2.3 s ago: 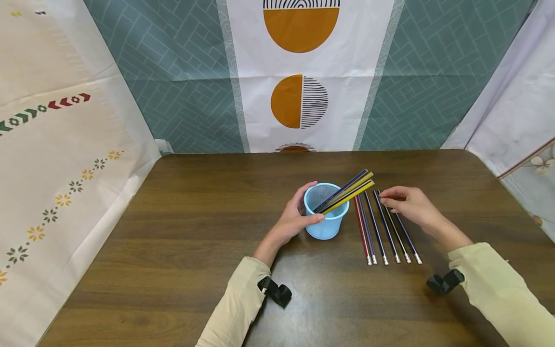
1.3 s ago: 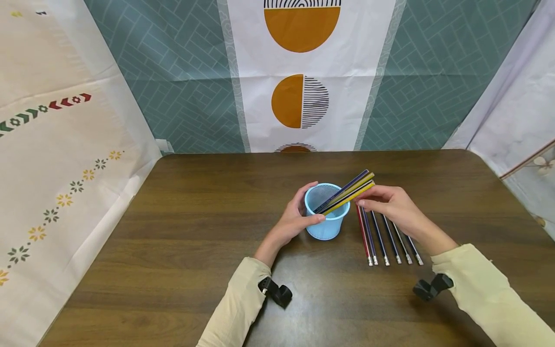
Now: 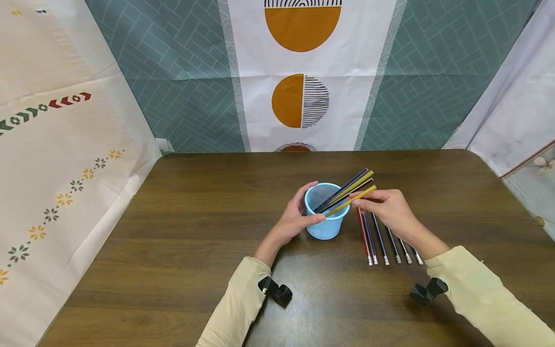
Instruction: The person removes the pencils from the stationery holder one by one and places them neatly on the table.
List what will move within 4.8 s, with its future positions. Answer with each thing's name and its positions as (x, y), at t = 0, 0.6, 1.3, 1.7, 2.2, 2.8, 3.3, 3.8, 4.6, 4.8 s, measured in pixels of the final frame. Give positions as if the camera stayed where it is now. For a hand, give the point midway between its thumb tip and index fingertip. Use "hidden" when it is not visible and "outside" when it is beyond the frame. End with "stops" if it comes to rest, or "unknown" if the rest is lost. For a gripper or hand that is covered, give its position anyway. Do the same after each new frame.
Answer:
yellow pencil: (350, 201) (358, 195) (370, 189) (379, 184) (392, 178) (399, 187) (397, 195) (402, 208) (413, 216) (414, 217)
right hand: (350, 201) (362, 191) (372, 183) (384, 175) (397, 167) (394, 168) (390, 173) (391, 181) (400, 192) (401, 193)

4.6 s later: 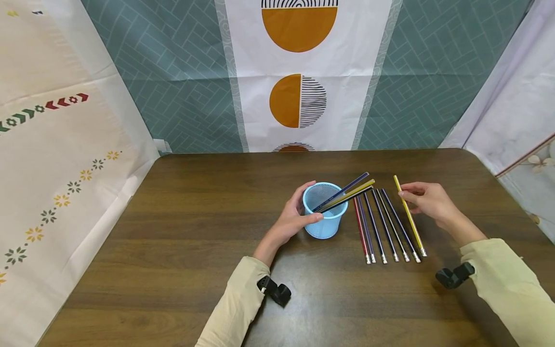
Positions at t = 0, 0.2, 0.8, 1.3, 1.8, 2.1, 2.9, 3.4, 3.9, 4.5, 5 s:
right hand: (397, 191) (398, 192) (400, 198) (400, 199) (400, 200) (401, 200) (395, 192) (371, 195) (362, 199) (351, 199) (351, 197)

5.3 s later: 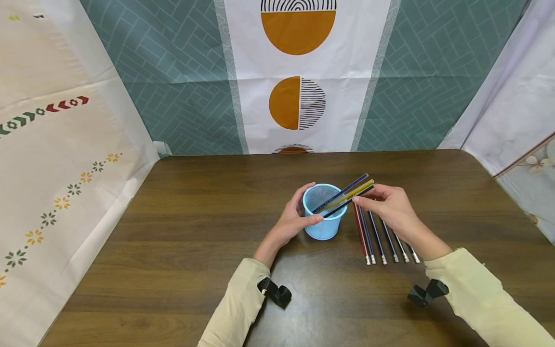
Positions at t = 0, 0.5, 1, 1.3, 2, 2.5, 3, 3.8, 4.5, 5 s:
black and white striped pencil: (349, 201) (351, 202) (352, 201) (353, 200) (361, 194) (374, 182) (385, 180) (384, 199) (394, 208) (403, 212)
right hand: (353, 197) (355, 199) (358, 197) (359, 197) (371, 190) (383, 173) (393, 163) (380, 173) (386, 179) (393, 184)

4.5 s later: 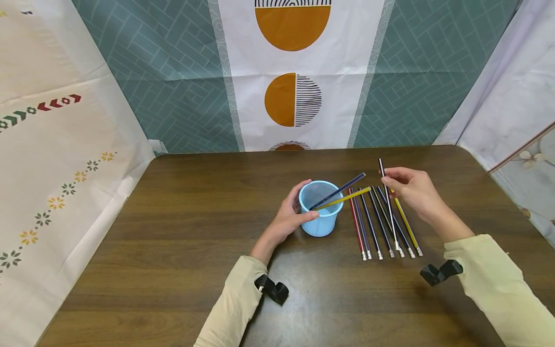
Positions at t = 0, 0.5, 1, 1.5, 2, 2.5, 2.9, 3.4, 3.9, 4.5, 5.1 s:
black and white striped pencil: (389, 204) (396, 207) (409, 212) (410, 216) (410, 217) (411, 217) (413, 217) (415, 218) stops
right hand: (381, 176) (389, 181) (399, 188) (402, 194) (403, 195) (403, 196) (404, 196) (406, 195) (390, 189) (363, 197) (346, 201)

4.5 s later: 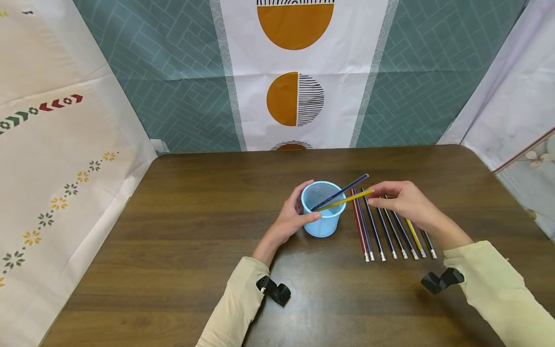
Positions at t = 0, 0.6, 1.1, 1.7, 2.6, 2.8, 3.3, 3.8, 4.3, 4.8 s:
yellow pencil: (346, 200) (346, 201) (346, 201) (348, 199) (355, 194) (357, 193) (360, 188) (366, 183) (382, 181) (398, 179)
right hand: (366, 198) (349, 202) (344, 200) (347, 198) (355, 192) (358, 190) (363, 184) (375, 175) (391, 168) (407, 163)

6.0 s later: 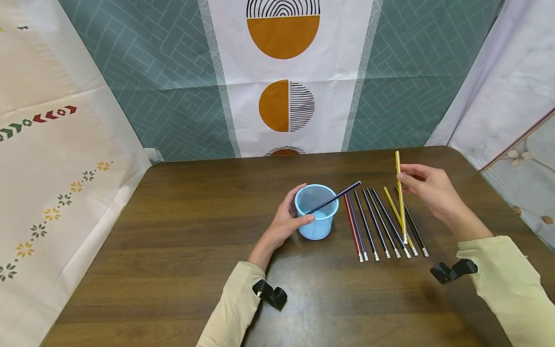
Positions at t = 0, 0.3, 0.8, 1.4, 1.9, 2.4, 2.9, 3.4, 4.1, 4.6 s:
yellow pencil: (401, 197) (407, 201) (415, 207) (423, 214) (421, 217) (421, 218) stops
right hand: (395, 172) (402, 175) (407, 180) (411, 191) (411, 195) (410, 197) (410, 198) (410, 199) (411, 197) (392, 190)

